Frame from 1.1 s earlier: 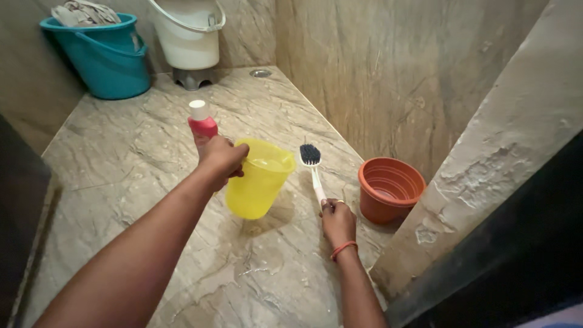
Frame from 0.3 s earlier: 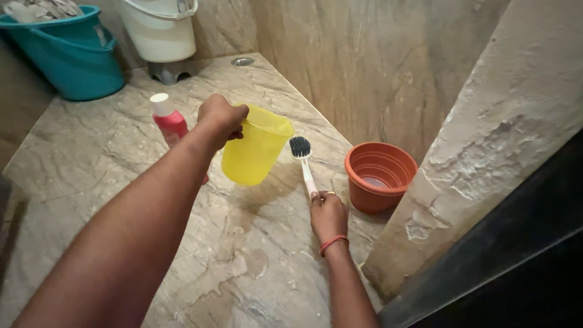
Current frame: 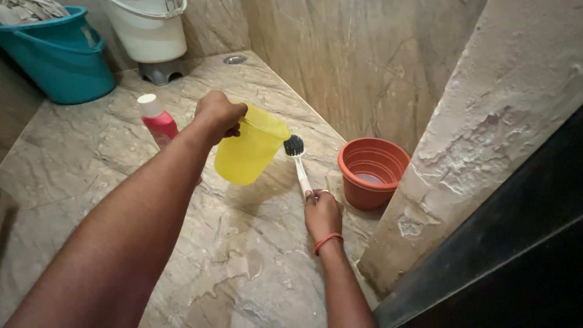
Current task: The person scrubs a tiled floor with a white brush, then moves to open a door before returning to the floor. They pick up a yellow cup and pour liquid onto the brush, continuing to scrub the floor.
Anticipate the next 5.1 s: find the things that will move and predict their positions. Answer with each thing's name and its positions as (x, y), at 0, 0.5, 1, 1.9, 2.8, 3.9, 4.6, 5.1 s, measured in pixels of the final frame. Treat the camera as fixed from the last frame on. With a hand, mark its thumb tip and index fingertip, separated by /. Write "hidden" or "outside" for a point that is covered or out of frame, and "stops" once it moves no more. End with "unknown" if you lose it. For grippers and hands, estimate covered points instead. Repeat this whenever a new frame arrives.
yellow plastic mug: (250, 146) (258, 151) (252, 157) (198, 174) (134, 199) outside outside (17, 247)
white scrub brush with black bristles: (300, 167) (303, 169) (299, 170) (264, 185) (222, 200) (111, 226) (66, 242) (152, 222)
left hand: (243, 110)/(236, 119) (252, 111)/(245, 118) (246, 117)/(239, 125) (190, 131)/(182, 140) (123, 152)/(115, 164) outside outside outside
right hand: (309, 191)/(313, 193) (311, 192)/(314, 194) (308, 194)/(310, 197) (279, 206)/(281, 209) (240, 222)/(247, 222) (134, 244)/(147, 243) (89, 260)/(106, 261) (173, 246)/(180, 248)

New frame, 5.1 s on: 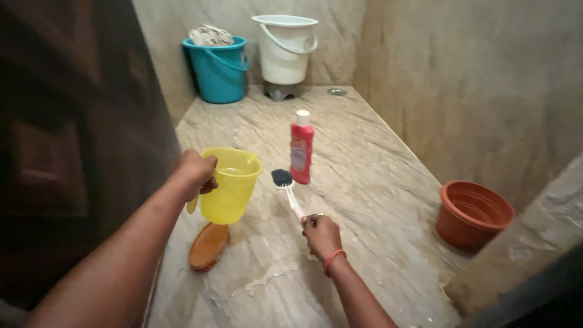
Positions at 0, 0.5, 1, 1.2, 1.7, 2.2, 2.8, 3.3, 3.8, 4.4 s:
yellow plastic mug: (229, 186) (309, 196) (370, 192) (384, 189) (397, 189) (385, 194) (412, 216) (425, 221) stops
white scrub brush with black bristles: (291, 198) (381, 219) (421, 227) (428, 226) (432, 230) (443, 218) (453, 213) (421, 203) (355, 233) (352, 236)
left hand: (213, 160)/(213, 171) (296, 176)/(291, 178) (357, 179)/(348, 173) (372, 174)/(362, 169) (386, 175)/(376, 173) (372, 181)/(364, 178) (399, 201)/(389, 193) (391, 207)/(387, 203) (289, 190)/(289, 185) (290, 165)/(279, 157)
right hand: (303, 218)/(303, 223) (390, 248)/(388, 249) (424, 256)/(430, 257) (428, 257)/(433, 259) (431, 257)/(433, 260) (436, 249)/(438, 249) (449, 247)/(457, 243) (420, 240)/(426, 233) (365, 260)/(370, 257) (364, 267)/(372, 264)

